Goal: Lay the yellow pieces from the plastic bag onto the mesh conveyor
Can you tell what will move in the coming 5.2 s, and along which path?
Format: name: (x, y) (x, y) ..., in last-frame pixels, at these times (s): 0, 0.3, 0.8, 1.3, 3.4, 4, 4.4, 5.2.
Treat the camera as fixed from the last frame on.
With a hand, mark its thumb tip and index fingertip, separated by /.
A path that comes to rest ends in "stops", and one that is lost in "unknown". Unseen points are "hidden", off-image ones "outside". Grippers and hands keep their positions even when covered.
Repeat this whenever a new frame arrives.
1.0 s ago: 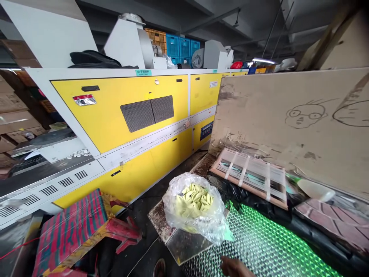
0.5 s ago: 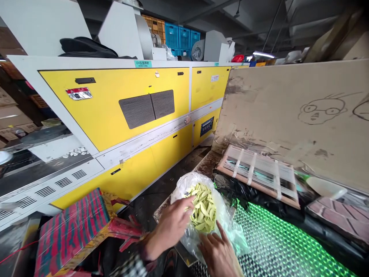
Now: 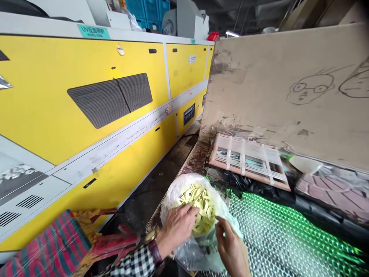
clear plastic bag of yellow pieces: (196, 215) (196, 215) (195, 210) (197, 205) (198, 212) stops
handful of yellow pieces: hidden (197, 200) (192, 203) hidden (190, 207) (196, 219) (206, 233) (193, 232)
curved yellow piece: hidden hidden hidden hidden hidden (255, 262) (269, 252) (298, 231)
left hand: (191, 218)/(198, 211) (200, 218)/(205, 197) (195, 195)/(196, 185) unknown
right hand: (218, 225)/(215, 217) (208, 213)/(206, 205) (208, 210)/(207, 208) (212, 212)/(213, 210) unknown

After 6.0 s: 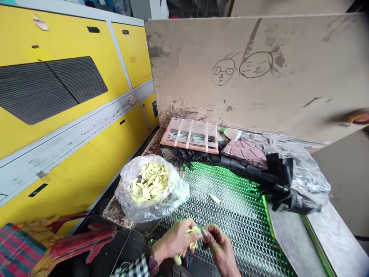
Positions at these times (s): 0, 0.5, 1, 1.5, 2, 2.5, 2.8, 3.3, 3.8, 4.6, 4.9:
handful of yellow pieces: (189, 240) (191, 236) (190, 228) (185, 231) (197, 232) (191, 235) (191, 233) (193, 230) (198, 232) (198, 231) (194, 230)
curved yellow piece: (196, 230) (227, 192) (227, 192) (227, 192) hidden hidden hidden hidden hidden hidden hidden
curved yellow piece: hidden hidden hidden (209, 227) (221, 187) (221, 187) (221, 187) hidden hidden hidden hidden
curved yellow piece: hidden hidden hidden hidden hidden (212, 230) (212, 226) (215, 203) (215, 203) hidden hidden
curved yellow piece: hidden hidden hidden hidden hidden hidden hidden (214, 234) (216, 227) (219, 188) (219, 188)
curved yellow piece: hidden hidden hidden hidden hidden hidden hidden hidden hidden (205, 230) (216, 224)
left hand: (203, 230)/(196, 234) (200, 217)/(197, 225) (196, 210)/(192, 220) (188, 211)/(187, 222) (204, 214)/(201, 224) (197, 215)/(195, 224) (196, 216)/(195, 221) (199, 216)/(198, 221) (201, 217)/(204, 219) (204, 218)/(207, 221) (200, 214)/(204, 219)
right hand: (205, 228)/(203, 235) (207, 229)/(204, 227) (202, 229)/(201, 231) (216, 220)/(214, 226) (208, 227)/(206, 234) (221, 235)/(212, 230) (217, 243)/(211, 237) (215, 235)/(213, 236) (216, 238)/(211, 231) (213, 234)/(208, 228) (215, 228)/(213, 230)

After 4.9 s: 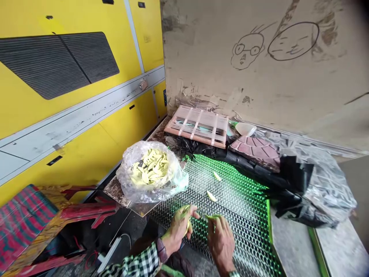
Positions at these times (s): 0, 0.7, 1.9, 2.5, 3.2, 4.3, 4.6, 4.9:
handful of yellow pieces: (187, 219) (188, 231) (184, 210) (186, 217) (195, 225) (182, 229) hidden hidden
curved yellow piece: (211, 218) (213, 192) hidden hidden hidden hidden hidden hidden
curved yellow piece: hidden (193, 224) (218, 178) (218, 178) hidden hidden hidden hidden
curved yellow piece: hidden hidden (203, 218) (210, 194) (210, 194) hidden hidden hidden
curved yellow piece: hidden hidden hidden (197, 217) (209, 169) (209, 169) (209, 169) hidden
curved yellow piece: hidden hidden hidden hidden (194, 220) (201, 192) stops
curved yellow piece: hidden hidden hidden hidden hidden (199, 221) (200, 205) (200, 205)
left hand: (195, 205)/(199, 211) (192, 205)/(197, 234) (186, 203)/(186, 198) (191, 208)/(191, 202) (198, 220)/(198, 210) (188, 213)/(189, 206) (189, 217)/(195, 212) (190, 219)/(192, 211)
right hand: (209, 221)/(207, 223) (202, 218)/(201, 225) (205, 220)/(205, 224) (209, 217)/(208, 222) (202, 222)/(200, 223) (207, 222)/(206, 219) (185, 232)/(185, 228) (201, 222)/(199, 220)

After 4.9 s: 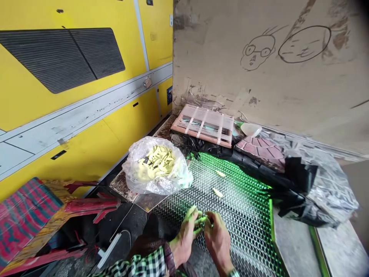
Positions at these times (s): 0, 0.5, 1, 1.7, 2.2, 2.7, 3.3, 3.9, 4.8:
clear plastic bag of yellow pieces: (157, 165) (157, 165) (157, 165) (153, 168) (149, 164) (153, 167) (151, 172) (152, 173) (156, 170)
curved yellow piece: (201, 220) (212, 201) (212, 197) (206, 162) (206, 162) hidden hidden hidden hidden
left hand: (195, 215)/(196, 208) (185, 215)/(188, 213) (176, 217)/(179, 216) (161, 185)/(164, 184) (152, 165)/(160, 162) (162, 169)/(168, 165) unknown
right hand: (205, 219)/(203, 217) (212, 201)/(212, 197) (212, 199)/(212, 193) (175, 167)/(181, 163) (173, 158)/(175, 159) (183, 159)/(186, 160) (180, 162)/(184, 163) (178, 165)/(182, 166) (193, 174)/(197, 171)

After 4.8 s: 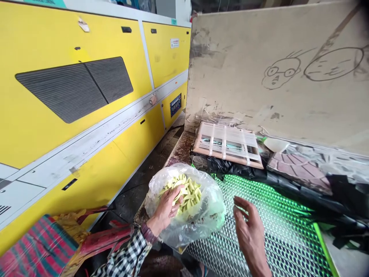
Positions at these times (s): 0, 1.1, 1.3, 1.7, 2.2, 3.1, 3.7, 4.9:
handful of yellow pieces: (177, 197) (225, 246) (231, 255) (245, 275) (228, 253) (227, 257) (229, 261) (225, 265)
curved yellow piece: hidden (253, 245) (251, 254) (258, 237) (258, 237) hidden hidden hidden
curved yellow piece: hidden hidden hidden (256, 272) (250, 259) (252, 261) (250, 224) (249, 195)
left hand: (182, 187)/(184, 188) (234, 241)/(232, 248) (241, 250)/(238, 259) (256, 275)/outside (236, 249)/(235, 253) (235, 249)/(232, 252) (236, 253)/(235, 258) (232, 254)/(230, 260)
right hand: (234, 206)/(233, 199) (255, 250)/(250, 247) (261, 263)/(251, 255) (262, 273)/outside (259, 263)/(255, 265) (264, 273)/(259, 272) (251, 230)/(246, 224) (255, 225)/(253, 221)

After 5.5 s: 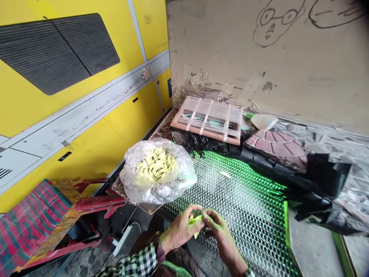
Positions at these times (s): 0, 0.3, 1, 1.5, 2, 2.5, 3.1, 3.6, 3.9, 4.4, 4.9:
handful of yellow pieces: (194, 223) (197, 227) (198, 231) (191, 225) (193, 226) (197, 230) (198, 230) (201, 229) (197, 226) (196, 227) (198, 232)
curved yellow piece: (196, 219) (198, 222) (218, 201) (218, 201) (218, 201) hidden hidden hidden hidden hidden hidden
curved yellow piece: hidden hidden hidden (212, 217) (216, 196) (216, 196) (216, 196) hidden hidden hidden hidden
curved yellow piece: hidden hidden hidden hidden (209, 235) (232, 173) (232, 173) (232, 173) (232, 173) hidden hidden
curved yellow piece: hidden hidden hidden hidden hidden hidden (208, 250) (226, 212) stops
curved yellow piece: hidden hidden hidden hidden hidden hidden hidden hidden (209, 219) (217, 208) (217, 208)
left hand: (205, 223)/(203, 212) (207, 225)/(202, 219) (211, 232)/(204, 228) (200, 220)/(196, 221) (198, 214)/(197, 219) (203, 222)/(201, 224) (203, 217)/(202, 224) (206, 216)/(203, 222) (202, 212)/(201, 219) (199, 213)/(203, 215) (201, 210)/(205, 222)
right hand: (203, 213)/(202, 219) (207, 218)/(208, 224) (207, 224)/(210, 231) (218, 224)/(215, 219) (213, 220)/(213, 224) (212, 233)/(208, 224) (211, 233)/(211, 237) (212, 225)/(211, 230) (217, 220)/(216, 224) (209, 228)/(204, 216) (206, 221)/(204, 223)

